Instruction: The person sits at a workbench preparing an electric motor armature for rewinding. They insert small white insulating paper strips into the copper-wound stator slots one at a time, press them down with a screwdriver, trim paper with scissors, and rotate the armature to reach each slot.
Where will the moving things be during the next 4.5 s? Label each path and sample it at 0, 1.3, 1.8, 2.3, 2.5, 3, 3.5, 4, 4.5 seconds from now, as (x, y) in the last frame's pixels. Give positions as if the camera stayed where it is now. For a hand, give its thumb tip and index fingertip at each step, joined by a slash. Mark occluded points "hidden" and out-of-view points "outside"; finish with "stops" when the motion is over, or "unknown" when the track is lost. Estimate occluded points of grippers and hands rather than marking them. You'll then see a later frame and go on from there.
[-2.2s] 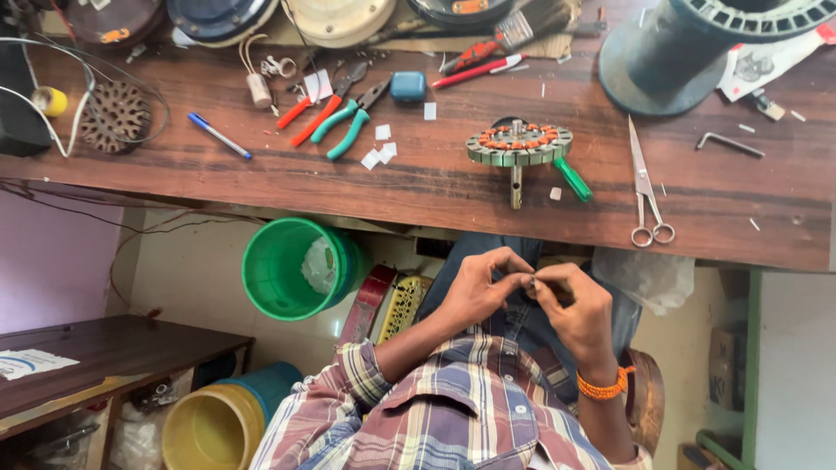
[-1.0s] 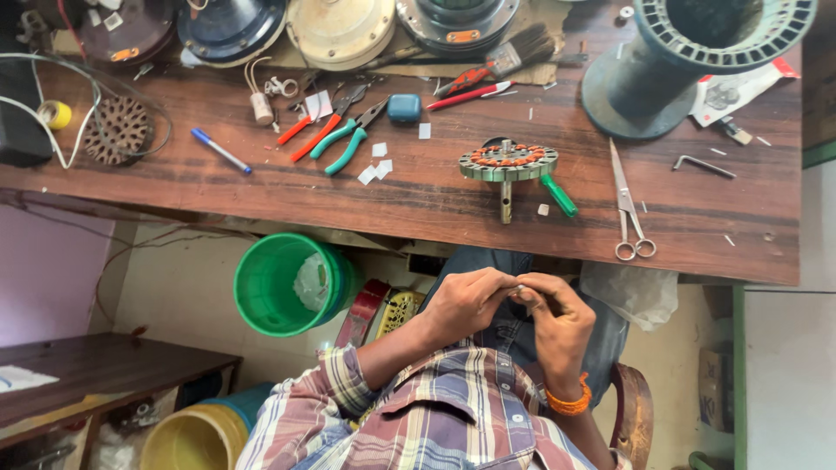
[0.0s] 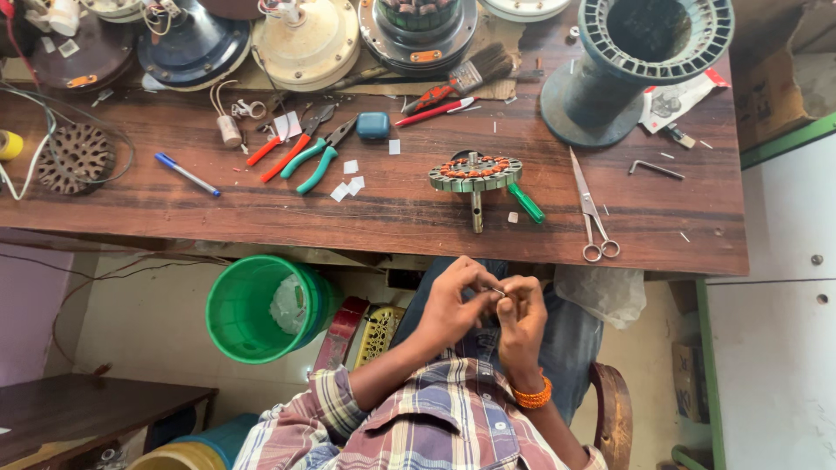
copper-wound stator with shaft: (475, 172) (475, 172) (475, 172) (475, 172) (475, 172) (475, 172) (488, 180) (487, 174) (488, 159)
small white insulating paper: (500, 292) (475, 285) (477, 297) (485, 335) (482, 333) (505, 314) (567, 303) (505, 202) (492, 185)
left hand: (496, 295)/(498, 286) (470, 288)/(469, 285) (471, 293)/(472, 289) (480, 335)/(486, 317) (476, 335)/(478, 318) (486, 304)/(491, 276) (470, 192)/(478, 167) (482, 182)/(474, 158) (479, 176)/(485, 144)
right hand: (504, 294)/(507, 289) (485, 292)/(485, 283) (482, 298)/(483, 289) (493, 329)/(491, 334) (490, 330)/(488, 336) (513, 314)/(509, 313) (567, 303)/(571, 301) (509, 202)/(516, 198) (494, 185)/(503, 180)

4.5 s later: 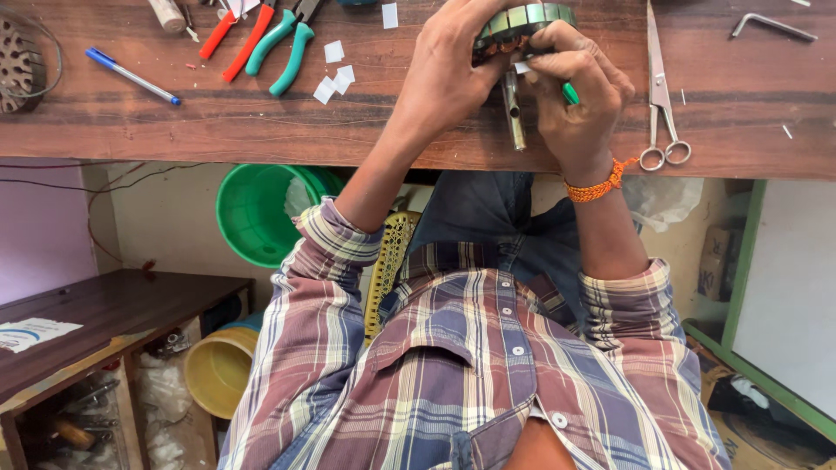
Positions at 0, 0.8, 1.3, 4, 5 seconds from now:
copper-wound stator with shaft: (520, 29) (521, 29) (516, 43) hidden (509, 86)
small white insulating paper: (522, 67) (535, 39) (527, 48) hidden (519, 98)
left hand: (505, 51)/outside (519, 45)/(507, 11) (520, 72)/(513, 26) unknown
right hand: (526, 66)/(539, 60) (547, 39)/(545, 32) (545, 53)/(545, 41) (552, 61)/(533, 43) (515, 101)/(538, 41)

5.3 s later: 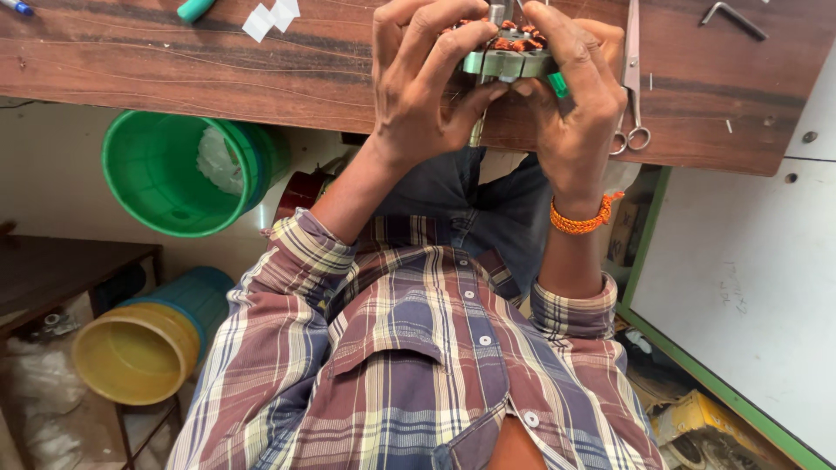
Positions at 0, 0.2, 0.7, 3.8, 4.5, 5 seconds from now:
copper-wound stator with shaft: (504, 56) (505, 57) (496, 58) outside outside (502, 10)
green-handled screwdriver: (558, 84) (558, 84) hidden (543, 104) (527, 116) (588, 56)
left hand: (504, 78)/(486, 23) (508, 76)/(485, 25) (510, 90)/(492, 53) (466, 27)/outside (494, 25)/outside (478, 42)/outside
right hand: (501, 77)/(540, 13) (503, 74)/(542, 7) (517, 77)/(527, 47) (514, 76)/(548, 43) (522, 95)/(537, 75) (570, 34)/(599, 26)

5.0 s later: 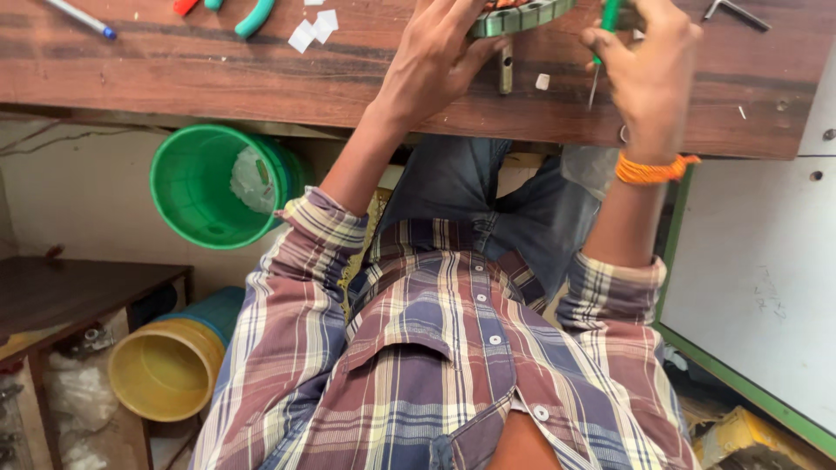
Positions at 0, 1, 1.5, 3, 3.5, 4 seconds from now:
small white insulating paper: (302, 37) (302, 37) (305, 40) (469, 182) (482, 167) (484, 164)
steel scissors: (624, 132) (624, 132) (624, 132) (505, 215) (485, 210) (488, 207)
left hand: (499, 41)/outside (492, 62)/outside (334, 93)/(293, 49) (461, 176)/(467, 175) (476, 163)/(479, 166) (479, 157)/(482, 163)
right hand: (584, 28)/(610, 21) (524, 58)/outside (638, 143)/(658, 126) (486, 279)/(479, 237) (473, 286)/(456, 242) (474, 280)/(459, 237)

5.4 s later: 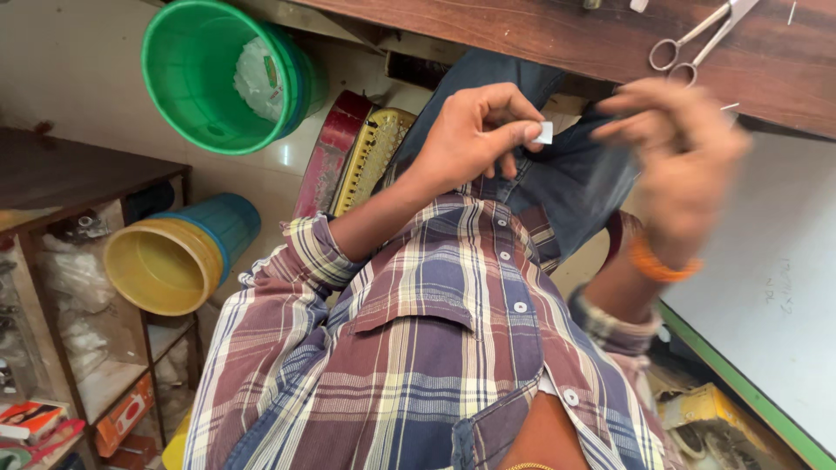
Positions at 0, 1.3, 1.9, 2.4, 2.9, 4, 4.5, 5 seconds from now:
small white insulating paper: (543, 132) (538, 121) (554, 123) (533, 129) (533, 121) (549, 166) (595, 182) (686, 129)
left hand: (535, 127)/(537, 123) (533, 120)/(537, 109) (536, 133)/(551, 118) (525, 128)/(526, 125) (524, 131)/(523, 121) (537, 182)/(570, 137) unknown
right hand: (639, 120)/(639, 103) (544, 115)/(539, 112) (561, 124)/(571, 118) (539, 137)/(550, 133) (540, 121)/(545, 114) (566, 166)/(552, 164) (597, 188)/(596, 179) (688, 123)/(676, 123)

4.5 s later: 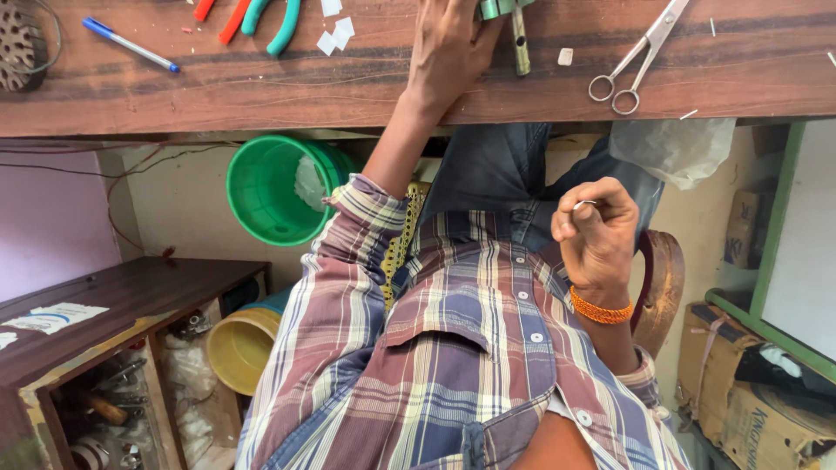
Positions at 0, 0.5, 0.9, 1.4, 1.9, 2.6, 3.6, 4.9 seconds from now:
small white insulating paper: (584, 204) (634, 142) outside outside outside outside outside outside
right hand: (586, 209)/(585, 201) (630, 137)/(627, 139) outside outside outside outside outside outside

